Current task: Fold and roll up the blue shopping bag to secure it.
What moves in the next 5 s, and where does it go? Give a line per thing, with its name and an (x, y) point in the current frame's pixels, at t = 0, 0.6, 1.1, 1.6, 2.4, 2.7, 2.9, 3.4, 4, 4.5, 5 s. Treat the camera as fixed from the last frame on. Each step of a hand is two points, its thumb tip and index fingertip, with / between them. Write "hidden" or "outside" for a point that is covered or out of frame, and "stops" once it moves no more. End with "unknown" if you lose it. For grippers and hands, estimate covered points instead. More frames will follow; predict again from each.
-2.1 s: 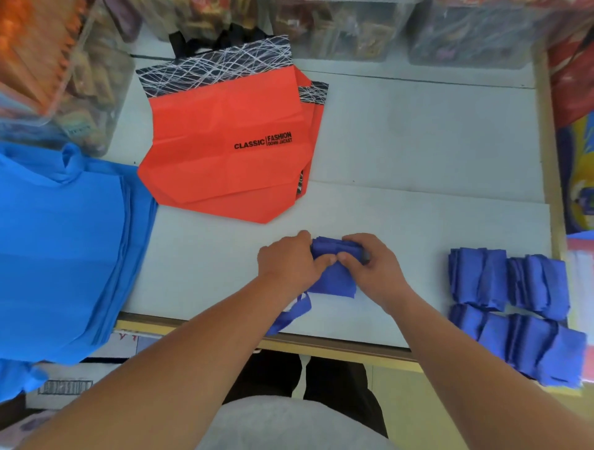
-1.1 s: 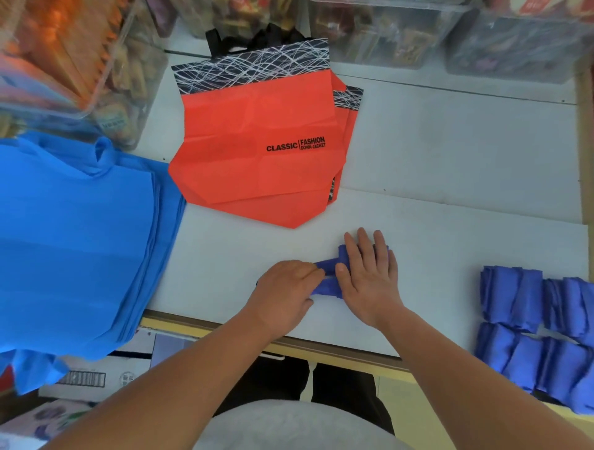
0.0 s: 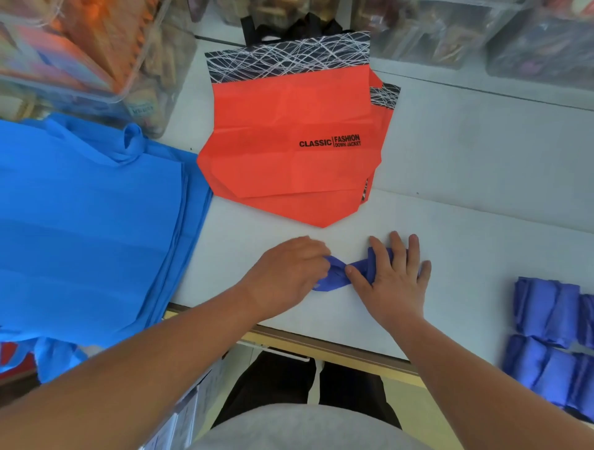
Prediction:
dark blue shopping bag: (384, 269) (382, 269) (381, 273) (378, 269) (389, 284) (394, 287) (427, 286) outside outside outside outside
left hand: (319, 269)/(321, 267) (303, 279)/(303, 276) (325, 242)/(319, 255) (325, 259)/(320, 269) (332, 255)/(323, 274) (343, 259)/(334, 275) (356, 265)/(343, 284) (562, 297)/(539, 313) (557, 359)/(542, 323) (579, 367)/(559, 354) (561, 357)/(565, 362)
right hand: (353, 265)/(373, 241) (351, 268)/(372, 240) (346, 267)/(372, 239) (346, 268)/(373, 244) (387, 274)/(418, 248) (390, 273)/(399, 281) (432, 296)/(443, 280) outside outside outside outside

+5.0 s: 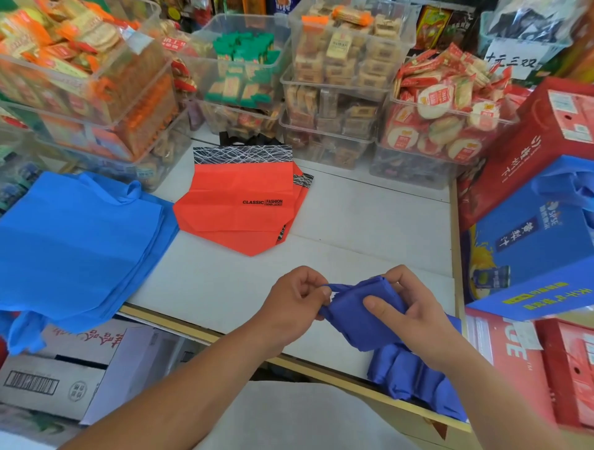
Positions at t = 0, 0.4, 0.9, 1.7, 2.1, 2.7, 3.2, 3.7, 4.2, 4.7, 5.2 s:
dark blue shopping bag: (367, 313) (365, 310) (356, 310) (362, 306) (360, 300) (361, 301) (360, 301) (348, 297) (307, 274) (296, 271) (355, 290)
left hand: (325, 289)/(326, 292) (337, 299)/(328, 301) (346, 276)/(340, 292) (345, 283)/(343, 293) (349, 266)/(347, 284) (345, 292)/(348, 290) (345, 283)/(351, 283) (327, 281)/(338, 282) (282, 259)/(298, 249) (269, 248)/(281, 244) (336, 278)/(348, 251)
right hand: (369, 299)/(376, 291) (360, 297)/(370, 291) (344, 304)/(355, 299) (350, 306)/(343, 284) (347, 300)/(355, 277) (347, 310)/(350, 293) (348, 296)/(350, 291) (338, 296)/(340, 292) (294, 267)/(300, 265) (288, 269)/(280, 251) (356, 269)/(376, 251)

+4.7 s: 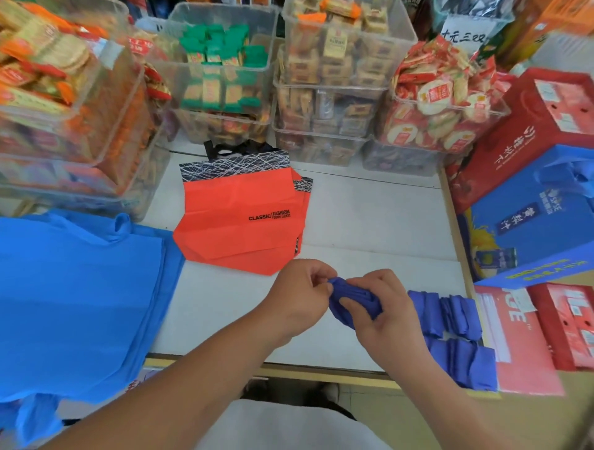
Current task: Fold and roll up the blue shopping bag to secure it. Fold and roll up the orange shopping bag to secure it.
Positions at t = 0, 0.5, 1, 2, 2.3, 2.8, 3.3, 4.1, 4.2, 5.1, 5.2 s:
dark blue shopping bag: (354, 301) (417, 311) (460, 320) (451, 273) (452, 273) (456, 276) stops
orange shopping bag with black handles: (240, 212) (240, 212) (240, 212) (240, 212) (240, 212) (240, 212) (241, 209) (283, 265) (290, 281) (313, 321) (313, 320)
left hand: (324, 283)/(334, 276) (404, 306)/(408, 276) (457, 308)/(461, 297) (416, 294)/(405, 290) (401, 301)/(390, 296) (328, 310)/(320, 304) (267, 268)/(256, 245) (289, 309)/(290, 307) (296, 328)/(295, 322) (259, 343)/(278, 302) (276, 353)/(291, 329)
right hand: (351, 303)/(345, 288) (421, 293)/(436, 272) (475, 307)/(471, 301) (451, 267)/(455, 252) (439, 279)/(434, 263) (367, 288)/(362, 292) (294, 282)/(289, 282) (318, 308)/(321, 298) (333, 320)/(332, 316) (361, 309)/(366, 311) (360, 306)/(365, 308)

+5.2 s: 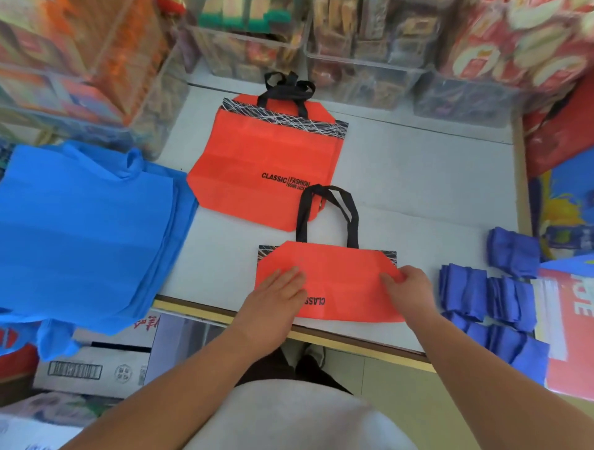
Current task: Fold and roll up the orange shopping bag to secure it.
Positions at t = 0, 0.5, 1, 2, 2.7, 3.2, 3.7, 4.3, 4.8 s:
orange shopping bag with black handles: (329, 282) (327, 267) (322, 267) (330, 275) (352, 251) (359, 257) (359, 270) (347, 270) (343, 283)
left hand: (284, 312)/(303, 288) (287, 307)/(296, 274) (279, 290)/(279, 288) (280, 280)/(290, 262) (318, 316)/(317, 290) (341, 289)/(339, 279) (345, 273)/(344, 264) (330, 297)/(330, 271) (332, 319)/(339, 284)
right hand: (386, 273)/(392, 276) (329, 291)/(334, 274) (336, 307)/(341, 275) (373, 259)/(392, 275) (347, 272)/(353, 260) (347, 297)/(343, 285) (361, 257)/(366, 257) (349, 250)/(350, 229) (348, 255)/(347, 249)

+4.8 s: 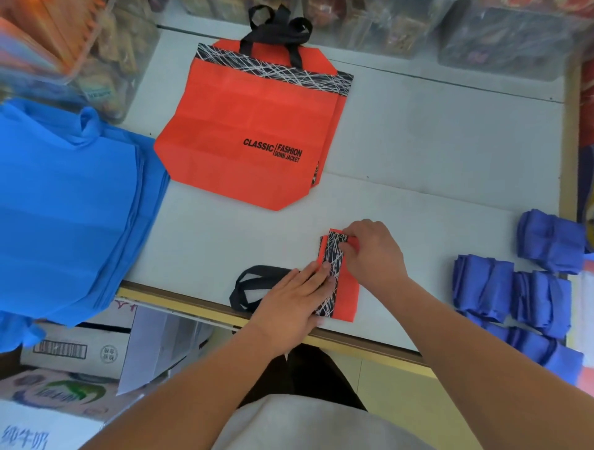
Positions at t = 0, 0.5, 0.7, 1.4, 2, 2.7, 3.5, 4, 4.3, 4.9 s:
orange shopping bag with black handles: (338, 275) (337, 270) (338, 266) (337, 266) (343, 250) (342, 249) (349, 270) (349, 270) (350, 269) (347, 265)
left hand: (323, 316)/(333, 275) (322, 301)/(331, 268) (332, 291)/(333, 263) (322, 297)/(332, 276) (341, 230)/(322, 239) (329, 246)/(333, 226) (321, 285)/(318, 274) (321, 292)/(316, 265) (326, 279)/(323, 274) (275, 244)/(275, 254)
right hand: (345, 242)/(345, 234) (344, 241)/(343, 232) (345, 236)/(348, 230) (345, 237)/(350, 232) (351, 241)/(351, 234) (361, 238)/(360, 239) (336, 261)/(333, 235) (338, 268)/(334, 237) (340, 270)/(339, 238) (312, 268)/(336, 233)

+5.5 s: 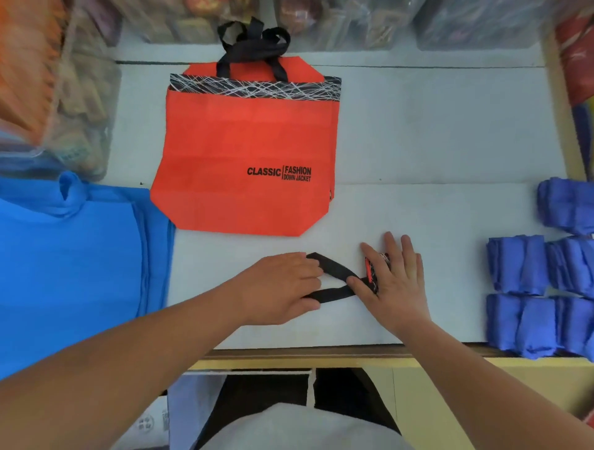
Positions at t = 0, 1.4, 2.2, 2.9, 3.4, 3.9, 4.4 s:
orange shopping bag with black handles: (383, 275) (382, 271) (381, 268) (402, 270) (426, 284) (456, 302) (399, 298)
left hand: (319, 301)/(310, 291) (317, 246)/(313, 255) (342, 254)/(332, 264) (336, 257)/(332, 277) (342, 276)/(341, 298) (361, 286)/(356, 302) (355, 303)/(353, 317)
right hand: (353, 277)/(366, 244) (344, 271)/(369, 239) (362, 267)/(370, 243) (394, 259)/(425, 247) (435, 301)/(445, 281) (450, 291)/(466, 275) (406, 302)/(393, 284)

